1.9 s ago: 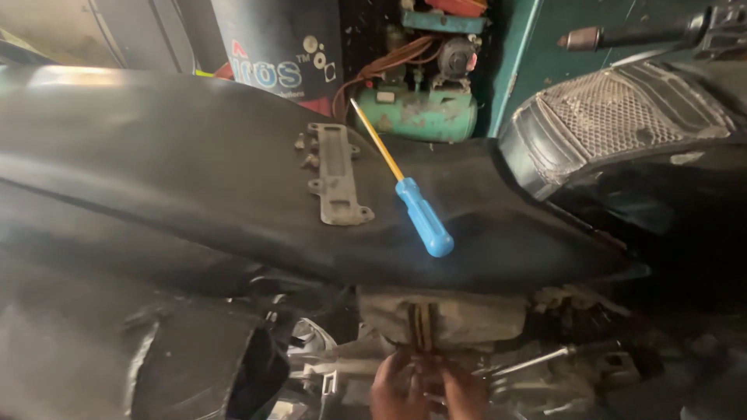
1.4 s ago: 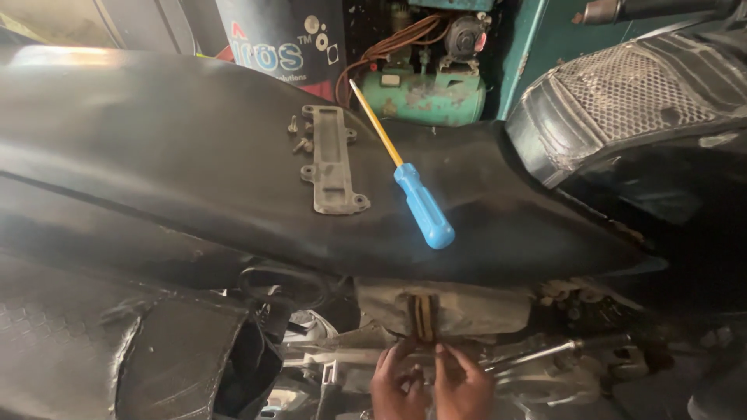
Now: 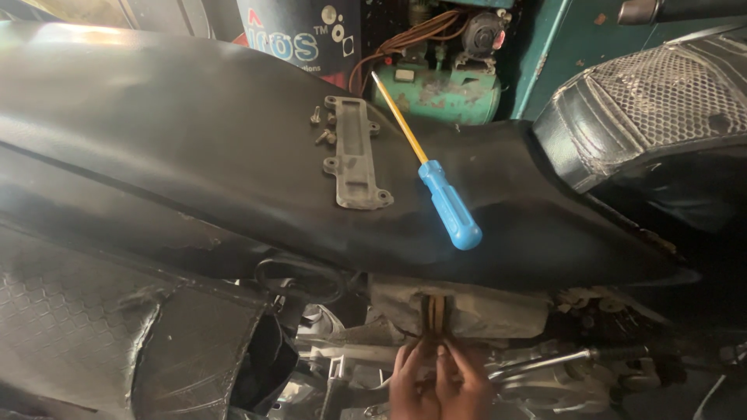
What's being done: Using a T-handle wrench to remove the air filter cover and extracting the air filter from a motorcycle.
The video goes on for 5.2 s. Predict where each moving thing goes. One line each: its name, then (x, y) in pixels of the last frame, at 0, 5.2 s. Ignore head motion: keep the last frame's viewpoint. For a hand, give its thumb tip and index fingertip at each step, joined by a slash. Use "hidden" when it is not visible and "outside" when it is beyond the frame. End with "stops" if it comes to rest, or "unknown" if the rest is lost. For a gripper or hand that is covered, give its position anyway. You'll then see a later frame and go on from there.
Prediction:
yellow foam air filter: (435, 316) (433, 381)
right hand: (442, 349)/(446, 332) outside/(497, 417)

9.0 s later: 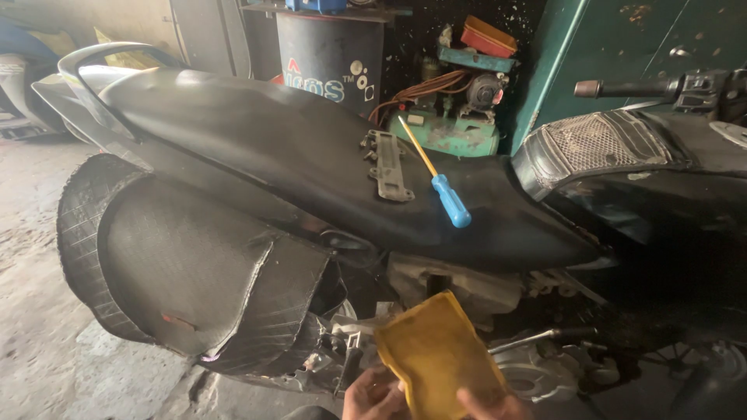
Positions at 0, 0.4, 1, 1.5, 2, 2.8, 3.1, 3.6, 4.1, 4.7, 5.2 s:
yellow foam air filter: (441, 359) (426, 355) (428, 359) (427, 360) (460, 391) (449, 388) (453, 392) (453, 391) (451, 393) (444, 387) (444, 388)
left hand: (402, 385)/(397, 368) (392, 378)/(388, 363) (391, 381)/(387, 362) (386, 381)/(383, 363) (411, 403)/(413, 381) (399, 383)/(395, 369) (406, 387)/(403, 372) (399, 388)/(398, 376) (399, 390)/(400, 360) (397, 384)/(396, 355) (399, 384)/(397, 354)
right hand: (470, 406)/(467, 375) (493, 384)/(486, 368) (495, 378)/(486, 375) (497, 383)/(492, 382) (488, 410)/(495, 374) (486, 389)/(480, 373) (492, 382)/(489, 370) (493, 398)/(491, 372) (495, 380)/(489, 374) (500, 388)/(501, 364) (500, 373)/(498, 373)

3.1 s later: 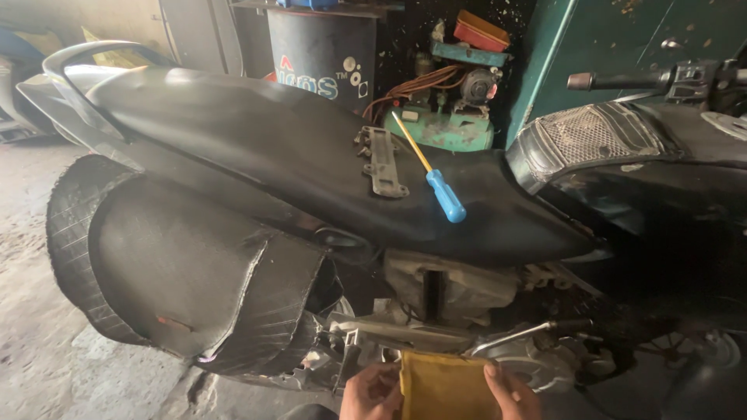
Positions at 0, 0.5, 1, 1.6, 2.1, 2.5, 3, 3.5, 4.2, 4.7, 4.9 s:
yellow foam air filter: (451, 388) (451, 388) (448, 390) (442, 384) (441, 385) (439, 383) (425, 405) (433, 408) (433, 404) outside outside
left hand: (403, 384)/(400, 369) (396, 386)/(396, 373) (396, 388)/(397, 358) (394, 382)/(392, 353) (396, 382)/(394, 352) (391, 385)/(391, 350) (415, 403)/(416, 367) (422, 404)/(415, 382) (435, 395)/(423, 375) (446, 401)/(438, 389) (444, 400)/(437, 388)
right hand: (489, 377)/(486, 366) (491, 394)/(488, 368) (492, 376)/(486, 370) (497, 384)/(498, 360) (497, 369)/(495, 369) (507, 364)/(504, 365) (450, 380)/(451, 363) (443, 385)/(438, 375) (442, 379)/(441, 366) (452, 383)/(448, 372) (455, 381)/(451, 371)

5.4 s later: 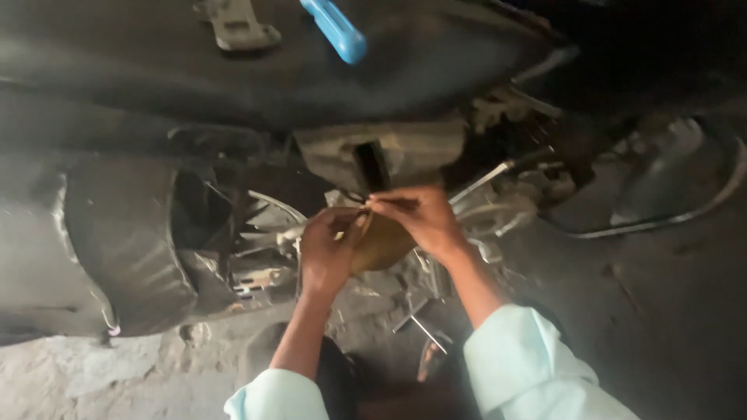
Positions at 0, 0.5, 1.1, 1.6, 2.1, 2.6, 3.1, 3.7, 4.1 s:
yellow foam air filter: (379, 241) (378, 249) (371, 240) (377, 242) (391, 241) (381, 238) (390, 198) (381, 191) (383, 200)
left hand: (362, 222)/(357, 214) (355, 227)/(353, 217) (349, 225)/(345, 215) (328, 230)/(326, 219) (336, 233)/(334, 221) (324, 229)/(325, 223) (345, 248)/(337, 238) (330, 242)/(328, 234) (330, 252)/(328, 243)
right hand: (376, 211)/(371, 200) (373, 216)/(369, 207) (374, 218)/(372, 210) (389, 226)/(395, 209) (414, 209)/(413, 204) (409, 214)/(411, 206) (416, 222)/(415, 203) (418, 230)/(418, 219) (414, 227)/(413, 207)

